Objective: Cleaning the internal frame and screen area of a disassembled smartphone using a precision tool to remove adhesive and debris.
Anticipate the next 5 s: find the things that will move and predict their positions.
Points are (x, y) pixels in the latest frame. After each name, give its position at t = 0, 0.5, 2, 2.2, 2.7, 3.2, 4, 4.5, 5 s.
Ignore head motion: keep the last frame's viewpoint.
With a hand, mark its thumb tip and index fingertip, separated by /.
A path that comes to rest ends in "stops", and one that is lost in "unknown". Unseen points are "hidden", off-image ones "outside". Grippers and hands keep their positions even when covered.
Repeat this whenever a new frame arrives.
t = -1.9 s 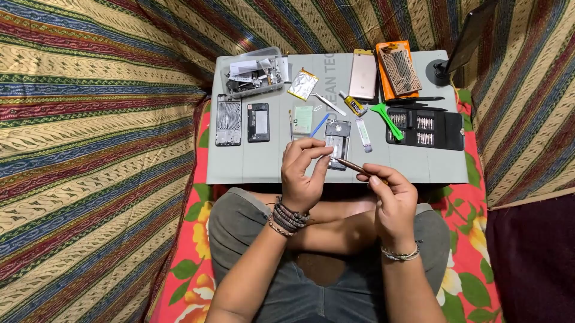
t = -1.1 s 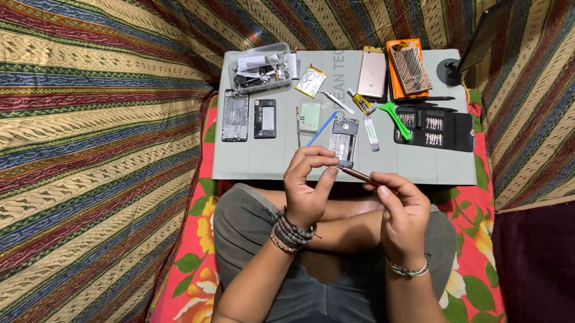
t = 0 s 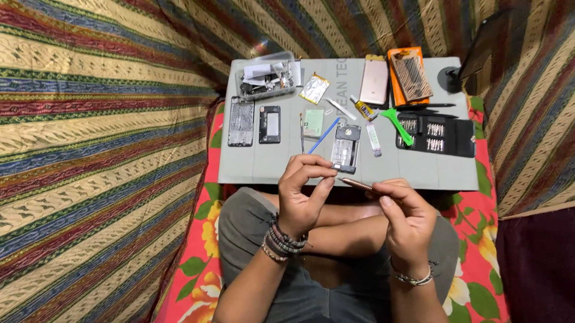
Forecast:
copper precision screwdriver: (359, 185) (357, 180) (375, 167) (374, 174) (372, 174) (369, 173) (350, 168) (354, 160) (357, 165)
left hand: (331, 181)/(334, 175) (330, 177)/(333, 177) (340, 184)/(344, 163) (341, 195)/(351, 180) (341, 199)/(350, 181) (341, 200)/(350, 181) (342, 199)/(349, 183) (342, 200)/(346, 187) (342, 200)/(344, 189)
right hand: (383, 202)/(375, 188) (371, 182)/(370, 174) (381, 168)/(387, 156) (378, 173)/(379, 163) (375, 174)/(377, 164) (370, 175)/(362, 166) (360, 169)/(351, 160) (361, 168)/(354, 158) (365, 168)/(364, 168)

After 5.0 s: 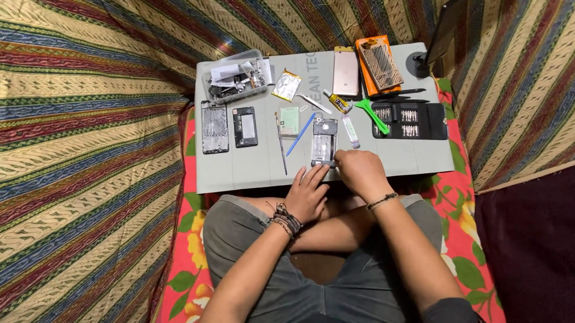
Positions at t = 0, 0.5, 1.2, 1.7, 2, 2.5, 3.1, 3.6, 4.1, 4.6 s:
left hand: (325, 197)/(326, 186) (325, 198)/(325, 188) (325, 199)/(325, 189) (326, 199)/(324, 189) (325, 199)/(324, 189) (323, 198)/(326, 187) (325, 201)/(325, 188) (328, 167)/(329, 161) stops
right hand: (344, 163)/(344, 163) (340, 166)/(347, 161) (345, 162)/(348, 158) (339, 160)/(343, 160) (337, 162)/(336, 156) (333, 163)/(332, 157) (339, 165)/(339, 161) (345, 164)/(342, 159) (341, 161)/(337, 159) (342, 158)/(331, 145)

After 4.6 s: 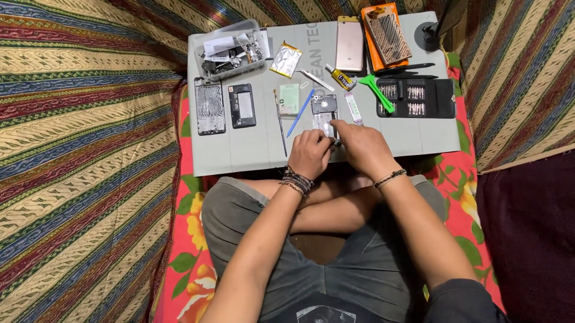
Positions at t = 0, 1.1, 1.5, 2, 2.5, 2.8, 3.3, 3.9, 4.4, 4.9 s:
copper precision screwdriver: (335, 136) (377, 139) (373, 135) (368, 138) (368, 140) (366, 140) (365, 141) stops
thin dark-handled brush: (280, 123) (280, 123) (280, 123) (280, 123) (280, 123) (280, 123) (280, 123) (280, 123) (293, 156) (290, 153)
left hand: (330, 144)/(327, 144) (287, 147)/(285, 137) (274, 125)/(273, 119) (281, 114)/(282, 106) (280, 105)/(280, 107) (281, 102)/(280, 104) (283, 101)/(280, 102) (283, 100)/(280, 102) (286, 102)/(282, 102) (286, 109)/(281, 102)
right hand: (346, 139)/(335, 125) (390, 138)/(388, 134) (381, 142)/(383, 136) (379, 144)/(380, 140) (377, 143)/(378, 140) (375, 143)/(376, 140) (373, 145)/(375, 142) stops

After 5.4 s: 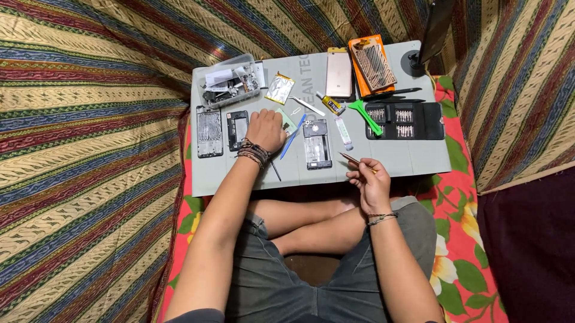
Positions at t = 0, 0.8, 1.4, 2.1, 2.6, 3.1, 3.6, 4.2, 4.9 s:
thin dark-handled brush: (275, 170) (257, 162) stops
left hand: (281, 128)/(276, 124) (277, 129)/(275, 126) (274, 121)/(272, 120) (266, 115)/(265, 111) (274, 127)/(270, 128) (275, 126)/(273, 123) (265, 114)/(264, 118) (262, 117)/(261, 117) (269, 126)/(265, 123)

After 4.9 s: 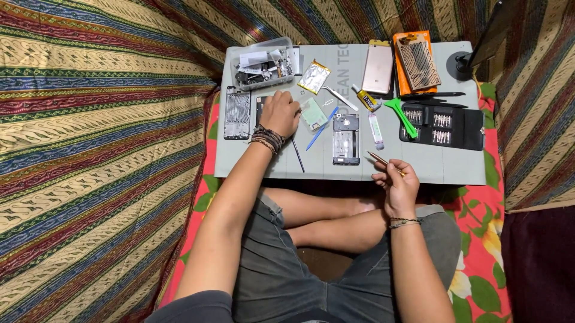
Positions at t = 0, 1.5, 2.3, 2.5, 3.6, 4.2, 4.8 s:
copper precision screwdriver: (384, 162) (382, 164) (346, 180) (342, 180) (347, 184) (345, 184) (351, 181)
left hand: (298, 115)/(294, 111) (303, 110)/(301, 111) (317, 172)/(314, 174) (319, 175)/(316, 175) (327, 185)/(324, 185) (326, 187)/(325, 187) (322, 182)/(321, 180)
right hand: (392, 165)/(394, 162) (391, 166)/(393, 164) (353, 182)/(353, 177) (351, 183)/(352, 178) (354, 184)/(353, 178) (351, 187)/(353, 176) (358, 183)/(360, 176)

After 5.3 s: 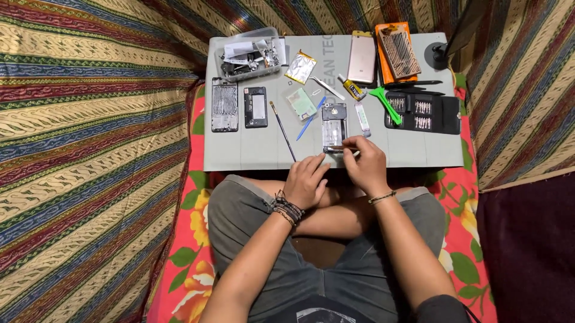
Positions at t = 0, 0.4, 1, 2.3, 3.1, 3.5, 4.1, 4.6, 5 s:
copper precision screwdriver: (344, 148) (339, 147) (324, 142) hidden hidden hidden hidden hidden hidden
open phone body with silver battery bay: (334, 127) (334, 127) (334, 127) (334, 127) (332, 115) stops
right hand: (347, 150)/(344, 145) (342, 150)/(338, 144) (330, 145)/(324, 140) (334, 142)/(335, 133) (323, 134)/(323, 134) (333, 141)/(337, 139) (333, 143)/(337, 140) (330, 144)/(335, 141) (331, 138)/(332, 141)

